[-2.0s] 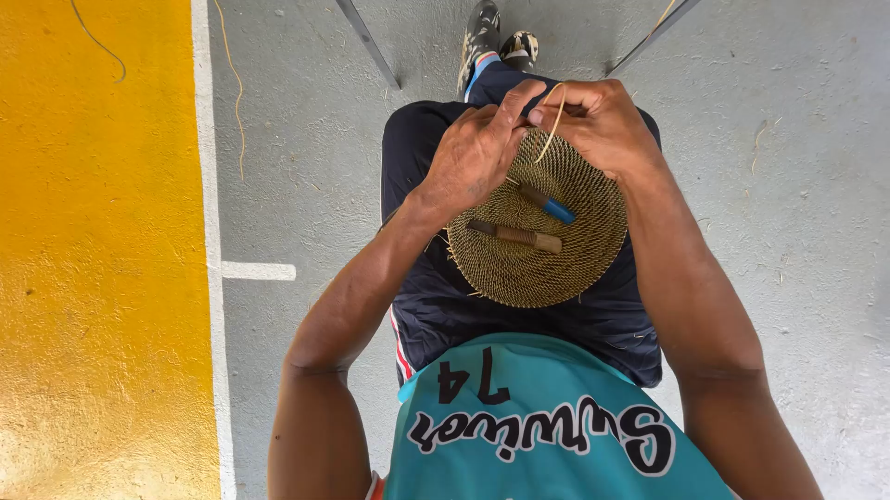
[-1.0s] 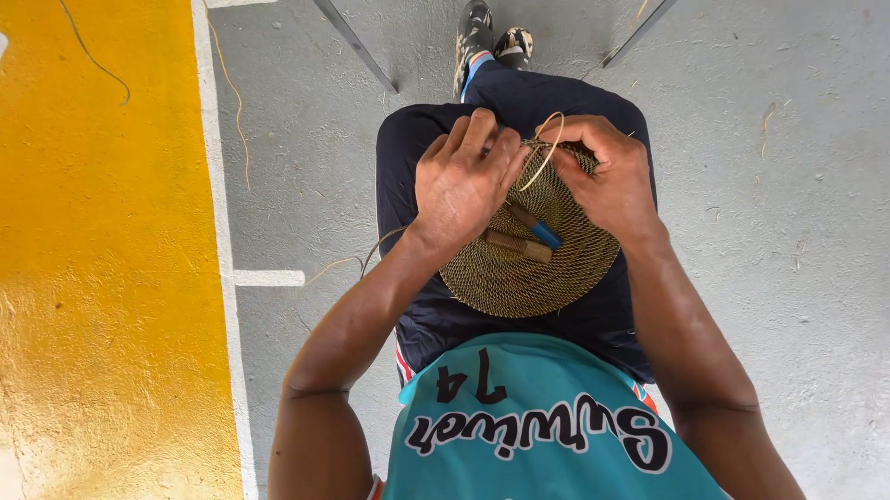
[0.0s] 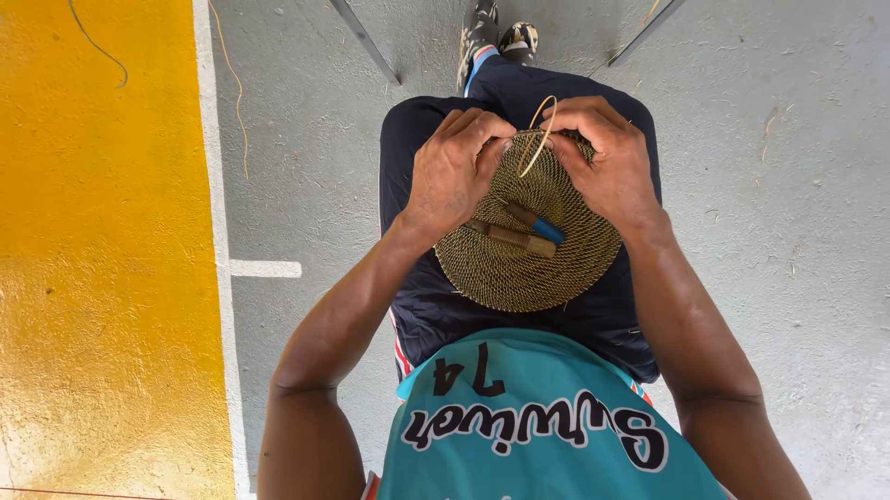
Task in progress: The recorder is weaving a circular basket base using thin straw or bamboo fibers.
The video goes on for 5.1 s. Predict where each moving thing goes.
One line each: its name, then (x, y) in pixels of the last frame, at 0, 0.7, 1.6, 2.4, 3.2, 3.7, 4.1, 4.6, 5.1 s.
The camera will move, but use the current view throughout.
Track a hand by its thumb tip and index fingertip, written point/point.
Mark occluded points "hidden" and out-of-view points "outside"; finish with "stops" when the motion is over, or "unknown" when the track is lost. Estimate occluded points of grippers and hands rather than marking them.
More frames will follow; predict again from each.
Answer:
round woven basket: (528, 221) (530, 216) (533, 215) (530, 193) (523, 198) (533, 198) (530, 200) (530, 201) (530, 207)
short pale weaving strand: (549, 128) (549, 60) (535, 112) (583, 144) (595, 211) (588, 195) (502, 215) (528, 182) (507, 184)
long dark weaving strand: (378, 249) (377, 239) (376, 242) hidden (391, 242) (336, 276) (356, 246) (327, 262) (328, 262)
left hand: (509, 141)/(507, 135) (505, 134)/(504, 128) (507, 130)/(498, 131) (512, 100)/(513, 92) (538, 138)/(538, 124) (508, 129)/(506, 113) (514, 140)/(520, 121) (464, 138)/(468, 121) (495, 134)/(485, 116)
right hand: (544, 140)/(547, 127) (535, 100)/(543, 97) (518, 211)/(517, 214) (553, 102)/(561, 91) (549, 115)/(565, 112) (544, 117)/(550, 103) (537, 114)/(547, 110) (548, 114)/(537, 108) (532, 123)/(532, 118)

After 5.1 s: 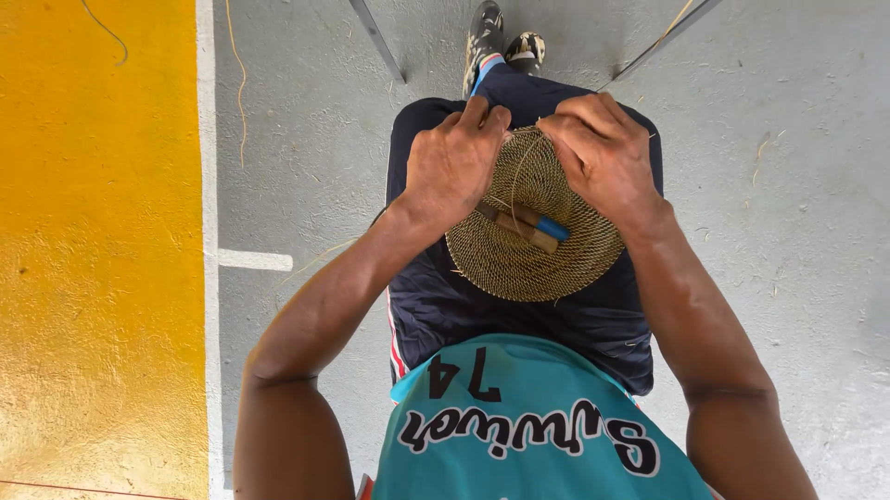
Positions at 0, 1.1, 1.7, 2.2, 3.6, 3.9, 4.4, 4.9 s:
short pale weaving strand: (515, 187) (508, 194) (521, 200) (528, 216) (654, 90) (583, 118) (601, 123) (601, 122)
long dark weaving strand: (327, 251) (163, 253) (224, 342) (254, 235) (254, 219) (238, 224) (229, 225) (228, 222)
left hand: (506, 137)/(498, 118) (524, 134)/(495, 116) (530, 144)/(523, 131) (537, 128)/(532, 117) (530, 128)/(532, 112) (530, 131)/(532, 118) stops
right hand: (544, 129)/(545, 124) (544, 128)/(544, 124) (568, 148)/(578, 117) (566, 135)/(571, 124) (695, 68)/(766, 57) (599, 68)/(607, 58) (567, 90)/(573, 85) (556, 101)/(564, 86)

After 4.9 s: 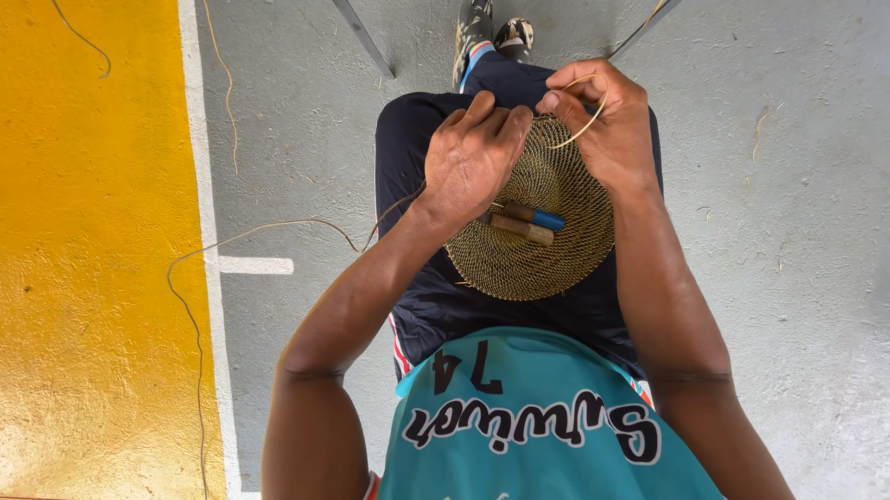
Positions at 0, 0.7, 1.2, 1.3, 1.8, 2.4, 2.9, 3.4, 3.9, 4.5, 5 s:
short pale weaving strand: (595, 114) (587, 99) (570, 80) (571, 80) (554, 85) (519, 188) (584, 166) (576, 123) (558, 113) (558, 64) (535, 89)
long dark weaving strand: (222, 243) (224, 244) (232, 253) (229, 255) (232, 261) (243, 258) stops
left hand: (520, 127)/(517, 116) (521, 126)/(514, 122) (517, 119)/(505, 125) (516, 122)/(507, 125) (516, 125)/(509, 125) (512, 128)/(499, 128) (507, 127)/(506, 125) (511, 130)/(514, 98) (511, 130)/(516, 104) (501, 125)/(504, 106) (507, 130)/(500, 125)
right hand: (548, 95)/(555, 79) (536, 106)/(543, 71) (556, 115)/(575, 95) (532, 165)/(540, 155) (528, 171)/(534, 175) (519, 228)/(506, 228) (595, 115)/(601, 98) (535, 95)/(537, 84) (522, 108)/(526, 84) (516, 149)/(524, 140) (522, 194)/(538, 173)

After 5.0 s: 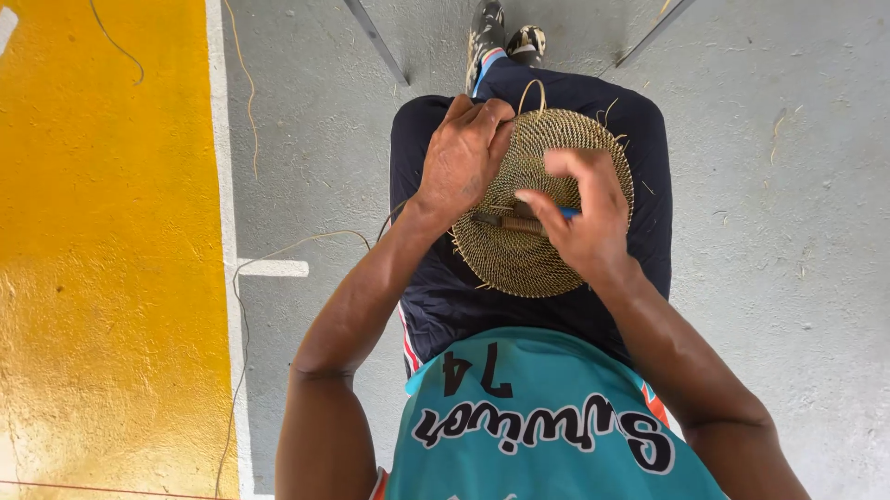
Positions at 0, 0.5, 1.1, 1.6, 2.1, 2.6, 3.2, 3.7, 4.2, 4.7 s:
short pale weaving strand: (537, 83) (524, 183) (552, 129) (560, 107) (558, 105) (555, 101) (555, 103) (537, 86) (512, 71) (522, 99)
long dark weaving strand: (257, 260) (261, 262) (249, 277) (240, 271) (241, 272) (242, 272) (243, 272) (250, 271) (249, 281) (262, 270)
left hand: (510, 126)/(503, 121) (496, 117)/(485, 117) (494, 131)/(496, 119) (501, 125)/(501, 99) (504, 129)/(506, 97) (505, 128)/(505, 98) (506, 128)/(509, 99) (501, 125)/(497, 108) (500, 127)/(500, 114) (508, 126)/(499, 124)
right hand: (525, 189)/(540, 167) (541, 213)/(531, 217) (551, 84)/(540, 55) (522, 91)/(526, 81) (519, 97)/(523, 82) (521, 93)/(525, 69) (512, 105)/(514, 63) (551, 122)/(552, 110) (521, 130)/(521, 124) (521, 150)/(522, 142)

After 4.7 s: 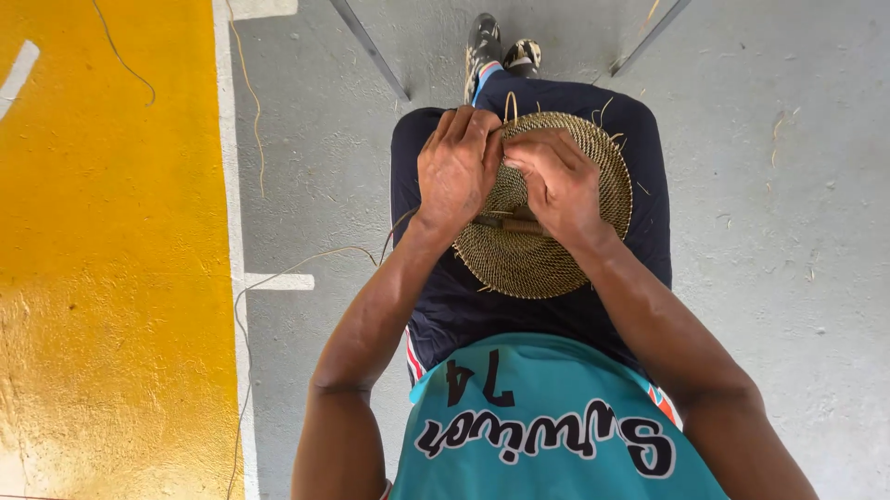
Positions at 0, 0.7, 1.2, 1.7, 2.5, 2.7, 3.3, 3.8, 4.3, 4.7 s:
round woven basket: (542, 204) (528, 202) (520, 210) (524, 210) (519, 206) (518, 209) (513, 207) (522, 204) stops
short pale weaving strand: (510, 103) (562, 166) (518, 194) (528, 202) (523, 195) (500, 198) (508, 186) (551, 108) (556, 119) (571, 110)
long dark weaving strand: (264, 279) (254, 265) (271, 229) (231, 222) (229, 304) (243, 288) (248, 296) (235, 288) stops
left hand: (499, 130)/(489, 128) (495, 118)/(487, 111) (507, 126)/(490, 125) (520, 147)/(500, 147) (511, 139)/(488, 133) (506, 155)/(505, 141) (507, 127)/(499, 123) (487, 130)/(496, 109) (491, 143)/(503, 112) (499, 143)/(503, 118)
right hand: (512, 153)/(512, 144) (574, 115)/(582, 93) (537, 126)/(544, 114) (540, 128)/(547, 121) (536, 129)/(548, 118) (534, 127)/(546, 125) (543, 124)/(545, 117) (582, 92)/(592, 88) (539, 94)/(538, 81) (538, 93)/(542, 86)

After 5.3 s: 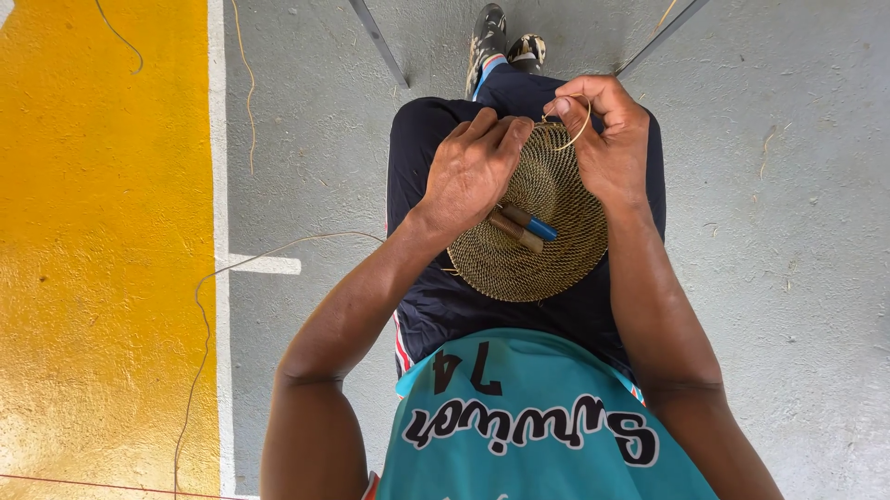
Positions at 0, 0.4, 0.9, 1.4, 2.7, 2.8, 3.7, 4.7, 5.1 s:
short pale weaving strand: (587, 118) (580, 122) (579, 110) (571, 102) (549, 119) (551, 119) (576, 155) (573, 129) (569, 128)
long dark weaving strand: (222, 269) (229, 269) (229, 272) (233, 277) (243, 273) stops
right hand: (558, 100)/(563, 92) (551, 107)/(557, 97) (544, 112)/(555, 75) (559, 139)/(570, 122) (553, 132)/(560, 126) (552, 137)/(561, 125) (588, 120)/(595, 111) (551, 113)/(557, 106) (547, 113)/(543, 119)

